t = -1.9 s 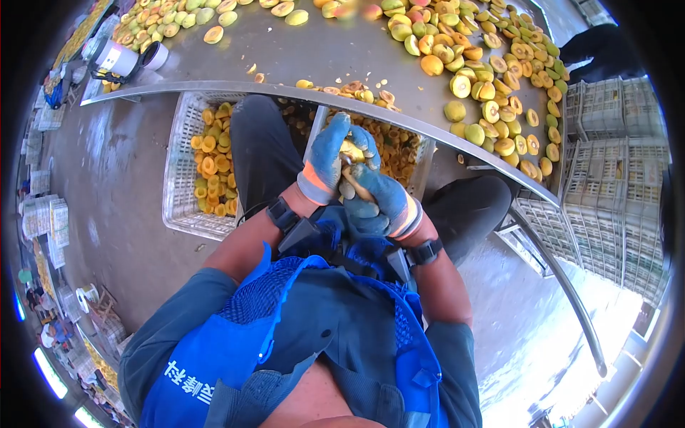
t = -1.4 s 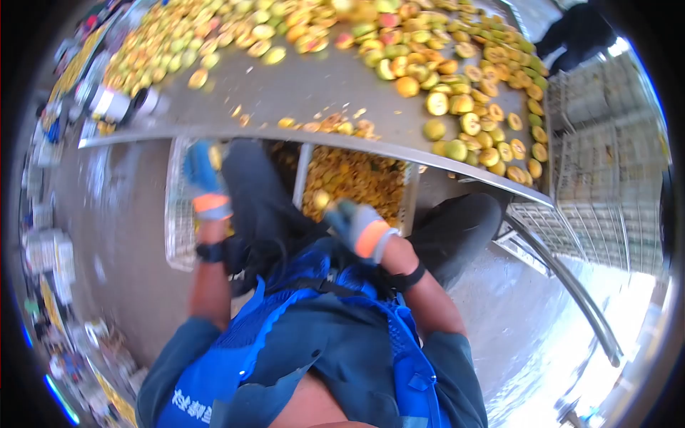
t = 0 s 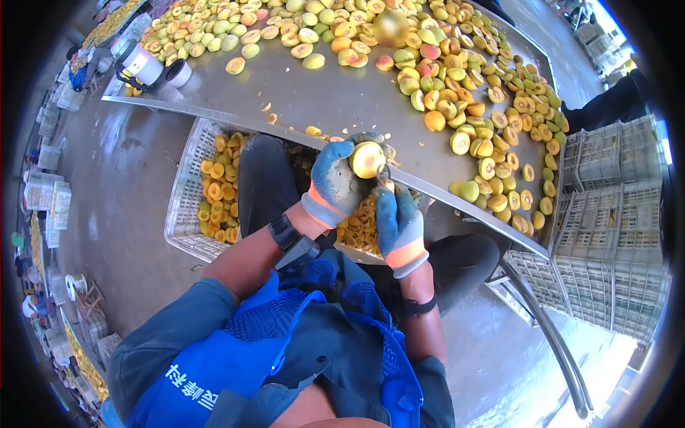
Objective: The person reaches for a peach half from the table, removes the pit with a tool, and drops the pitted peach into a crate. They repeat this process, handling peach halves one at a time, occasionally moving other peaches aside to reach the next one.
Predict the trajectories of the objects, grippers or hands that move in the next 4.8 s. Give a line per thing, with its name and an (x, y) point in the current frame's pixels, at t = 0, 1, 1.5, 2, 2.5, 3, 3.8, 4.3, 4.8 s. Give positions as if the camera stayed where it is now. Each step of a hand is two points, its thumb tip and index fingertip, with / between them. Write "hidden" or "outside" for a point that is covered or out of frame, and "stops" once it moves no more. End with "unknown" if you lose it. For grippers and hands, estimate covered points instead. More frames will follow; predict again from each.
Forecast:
metal pitting tool: (385, 180) (380, 192) (392, 199) (374, 200) (362, 193) (360, 196) (357, 196) (350, 199) (347, 215)
yellow peach half: (367, 159) (360, 180) (369, 192) (347, 178) (349, 183) (351, 185) (348, 186) (348, 186) (350, 198)
left hand: (347, 142)/(377, 136) (356, 185)/(369, 170) (365, 199)/(373, 186) (336, 161)/(356, 154) (337, 168)/(352, 160) (345, 174)/(359, 166) (347, 186)/(354, 169) (340, 177)/(355, 176) (359, 185)/(364, 191)
right hand: (384, 194)/(384, 191) (366, 199)/(370, 184) (373, 208)/(373, 197) (373, 215)/(371, 208) (362, 206)/(359, 197) (359, 203)/(363, 184) (348, 218)/(357, 193) (349, 209)/(347, 201) (352, 211)/(341, 230)

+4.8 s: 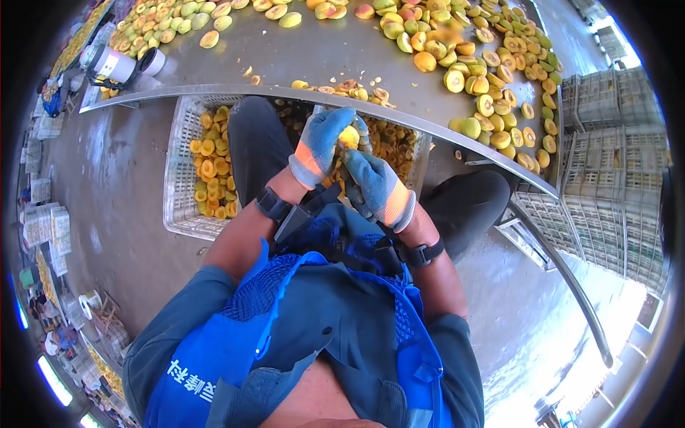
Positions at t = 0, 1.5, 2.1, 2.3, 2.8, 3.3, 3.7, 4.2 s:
metal pitting tool: (347, 156) (339, 178) (376, 178) (384, 178) (420, 148) (354, 124) (341, 134) (351, 137)
yellow peach half: (348, 138) (283, 124) hidden hidden hidden hidden hidden hidden
yellow peach half: (454, 81) (454, 81) (454, 81) (459, 82) (383, 81) (335, 110) (326, 121) (343, 119)
left hand: (355, 123)/(361, 129) (290, 116)/(290, 118) (446, 85)/(438, 70) (459, 88)/(450, 71) (376, 74)/(387, 69) (319, 98)/(340, 84) (314, 109)/(337, 103) (324, 101)/(350, 106)
right hand: (351, 151)/(342, 174) (344, 187)/(344, 192) (388, 190)/(394, 179) (383, 185)/(391, 175) (411, 155)/(414, 152) (351, 135)/(359, 136) (340, 144)/(343, 141) (349, 146)/(347, 154)

